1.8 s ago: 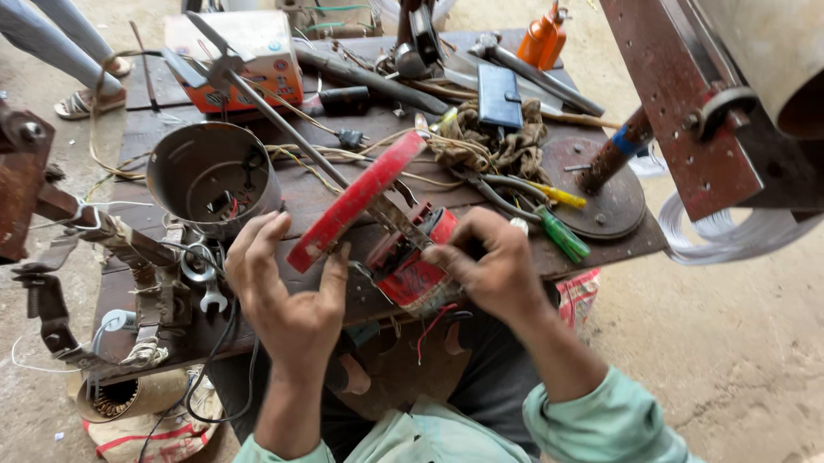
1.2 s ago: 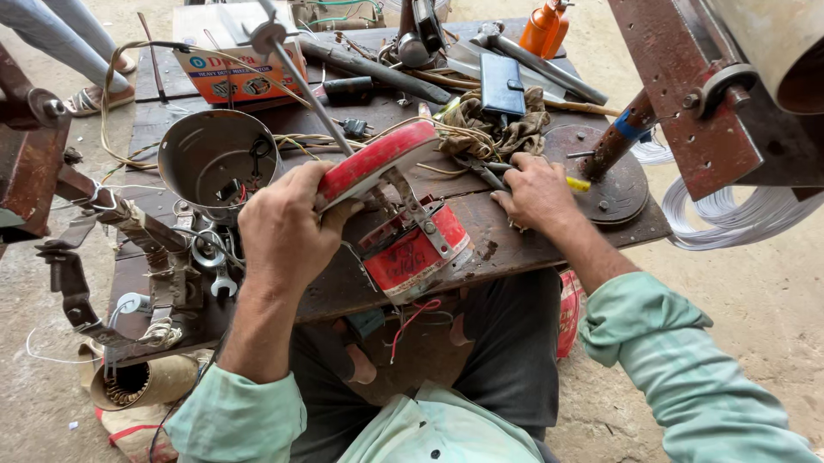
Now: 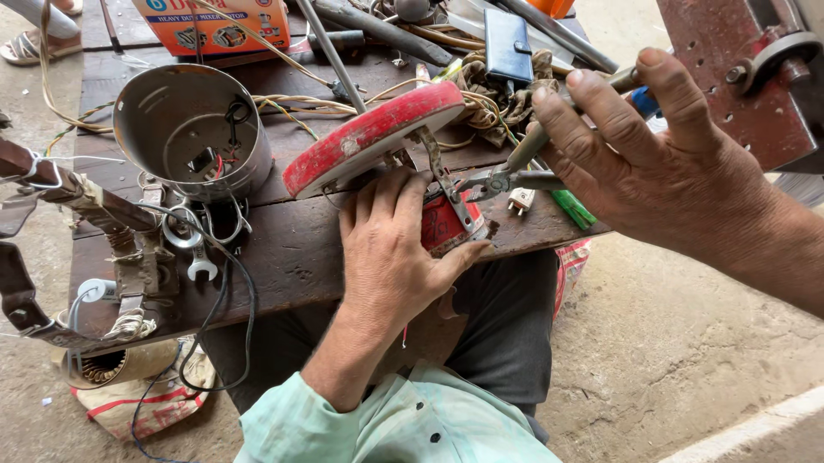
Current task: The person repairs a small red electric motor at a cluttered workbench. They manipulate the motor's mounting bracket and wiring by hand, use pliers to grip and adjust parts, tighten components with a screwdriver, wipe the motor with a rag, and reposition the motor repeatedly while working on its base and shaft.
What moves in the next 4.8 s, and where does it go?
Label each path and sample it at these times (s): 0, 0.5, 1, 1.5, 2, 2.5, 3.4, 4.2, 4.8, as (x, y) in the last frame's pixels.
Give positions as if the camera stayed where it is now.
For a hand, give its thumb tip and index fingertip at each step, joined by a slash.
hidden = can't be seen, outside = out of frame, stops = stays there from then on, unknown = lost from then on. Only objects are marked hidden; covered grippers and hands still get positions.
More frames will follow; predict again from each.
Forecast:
grey-handled pliers: (521, 171) (521, 167) (536, 173) (524, 167) (528, 170) (543, 170) (530, 175) (554, 184) (550, 229)
left hand: (482, 246)/(424, 174) (488, 236)/(438, 172) (486, 241)/(438, 171) (485, 239)/(434, 173) (487, 241)/(436, 176) (486, 240)/(437, 175) (492, 247)/(440, 178) (503, 248)/(452, 178) (337, 176)/(311, 137)
right hand: (558, 169)/(573, 113) (570, 134)/(554, 84) (603, 167)/(581, 131) (570, 157)/(563, 88) (588, 141)/(595, 96) (623, 175)/(589, 140) (587, 169)/(572, 122) (629, 183)/(613, 146) (566, 267)/(570, 233)

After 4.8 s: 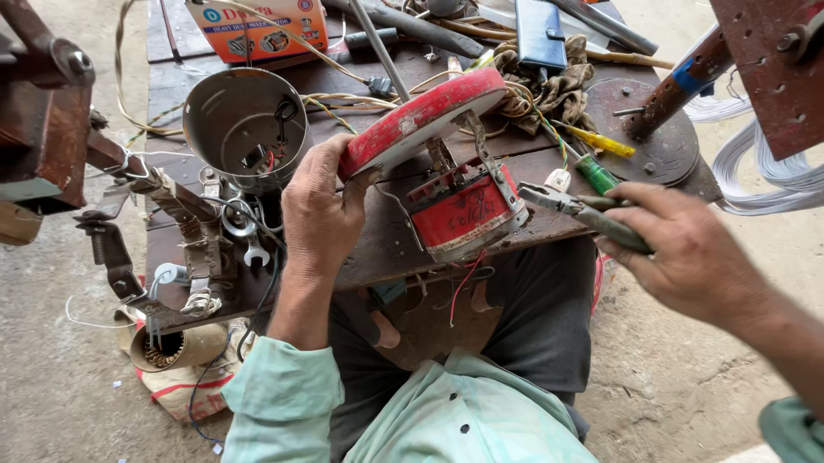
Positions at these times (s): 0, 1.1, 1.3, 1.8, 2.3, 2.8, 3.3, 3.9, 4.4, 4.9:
red electric motor with round plate and shaft: (439, 157) (437, 149) (440, 145) (457, 142) (459, 138) stops
grey-handled pliers: (586, 215) (581, 170) (579, 167) (581, 176) (597, 192) (580, 180) (572, 173) stops
left hand: (374, 169)/(351, 132) (494, 235)/(456, 169) (468, 255)/(455, 178) (531, 233)/(477, 175) (528, 222)/(483, 181) (524, 214)/(473, 174) stops
right hand: (603, 253)/(607, 219) (638, 182)/(626, 157) (647, 172)/(632, 147) (662, 164)/(641, 137) (630, 238)/(625, 187) (654, 176)/(636, 133) (626, 173)/(637, 111) (651, 187)/(634, 151) (652, 173)/(632, 140) (652, 171)/(628, 137)

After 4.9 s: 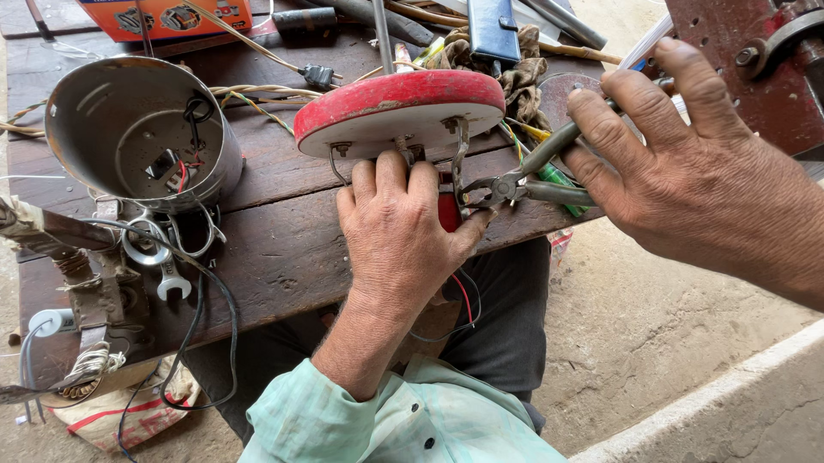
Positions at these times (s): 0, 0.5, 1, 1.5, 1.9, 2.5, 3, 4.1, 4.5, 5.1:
red electric motor with round plate and shaft: (404, 138) (407, 137) (404, 137) (409, 142) (402, 135) (404, 140) (411, 140) (404, 140) (417, 161) (419, 142)
grey-handled pliers: (533, 180) (547, 200) (538, 184) (547, 194) (534, 184) (536, 187) (566, 212) (528, 176) (572, 182) hidden
left hand: (481, 224)/(430, 182) (480, 224)/(434, 178) (479, 224)/(430, 182) (487, 232)/(439, 190) (476, 224)/(425, 175) (481, 227)/(431, 183) (493, 232)/(443, 189) (487, 223)/(436, 184) (440, 186)/(382, 153) (382, 128)/(376, 79)
right hand: (610, 179)/(586, 143) (604, 243)/(621, 226) (609, 188)/(587, 163) (606, 196)/(602, 158) (600, 189)/(575, 159) (607, 178)/(607, 151) (607, 260)/(618, 223) (572, 223)/(588, 197) (570, 229)/(582, 216) unknown

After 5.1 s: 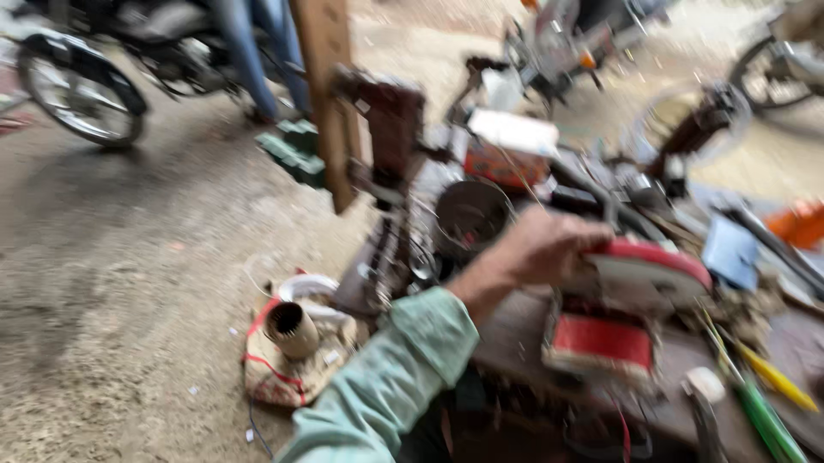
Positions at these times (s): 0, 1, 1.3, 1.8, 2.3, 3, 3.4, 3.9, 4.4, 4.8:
red electric motor with round plate and shaft: (618, 296) (573, 296) (552, 290) (569, 305) (579, 300) (590, 319) (593, 331) (594, 336) (589, 328) (590, 325)
grey-handled pliers: hidden outside outside (678, 452) (681, 441) (687, 414) (687, 414) (689, 417) stops
left hand: (593, 273)/(606, 240) (574, 272)/(590, 234) (575, 270)/(589, 243) (647, 306)/(640, 256) (616, 263)/(617, 239) (665, 299)/(663, 275) (677, 309)/(682, 287) (688, 310)/(691, 293) (676, 303)/(684, 285) (695, 324)/(697, 290)

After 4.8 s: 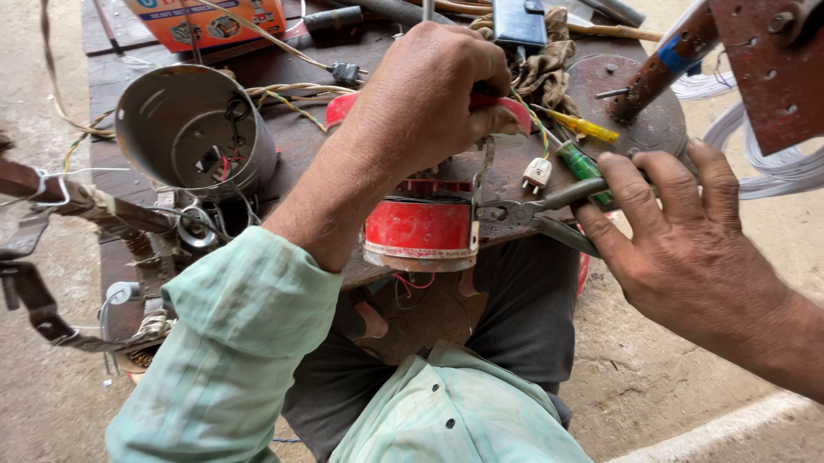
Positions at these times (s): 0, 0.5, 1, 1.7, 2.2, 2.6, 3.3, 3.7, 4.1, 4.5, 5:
red electric motor with round plate and shaft: (425, 188) (439, 189) (451, 194) (423, 182) (418, 181) (422, 181) (432, 196) (440, 224) (450, 236) (403, 174) (404, 170)
grey-handled pliers: (543, 216) (562, 226) (576, 217) (588, 230) (582, 214) (541, 223) (549, 230) (564, 243) (576, 251) (538, 246) (531, 241)
left hand: (514, 129)/(502, 89) (530, 121)/(504, 104) (547, 119)/(515, 105) (507, 118)/(493, 93) (489, 117)/(473, 93) (506, 124)/(480, 101) (521, 130)/(489, 103) (522, 145)/(500, 115) (524, 135)/(509, 119) (449, 121)/(427, 75) (441, 129)/(440, 51)
right hand: (621, 235)/(599, 201) (619, 259)/(609, 218) (612, 264)/(604, 216) (603, 281)/(577, 254) (604, 327)/(564, 250) (578, 272)/(567, 227) (602, 266)/(595, 225) (632, 284)/(624, 242) (616, 302)/(632, 265) (570, 296)/(564, 250) (540, 284)/(532, 262)

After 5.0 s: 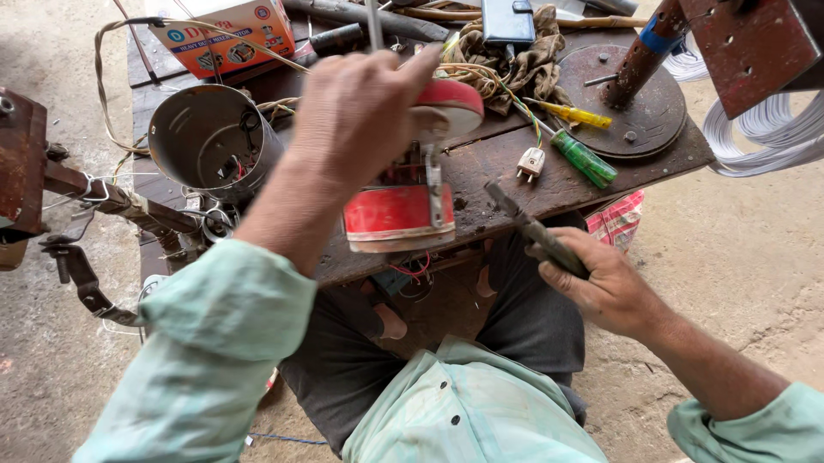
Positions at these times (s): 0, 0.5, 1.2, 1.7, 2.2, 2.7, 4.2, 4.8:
red electric motor with round plate and shaft: (402, 167) (417, 157) (410, 165) (421, 169) (432, 175) (436, 186) (421, 143) (407, 161)
grey-handled pliers: (534, 231) (550, 223) (528, 206) (531, 203) (551, 211) (579, 227) (559, 198) (518, 180)
left hand: (434, 126)/(427, 55) (388, 140)/(374, 92) (410, 142)/(388, 98) (432, 140)/(409, 93) (446, 142)/(434, 93) (449, 131)/(448, 96) (399, 147)/(357, 96) (404, 145)/(384, 85)
right hand: (545, 273)/(537, 253) (556, 268)/(548, 247) (575, 237)/(564, 199) (602, 213)/(577, 179) (625, 232)/(596, 194) (652, 250)/(646, 217) (584, 243)/(581, 200) (593, 174)/(570, 148)

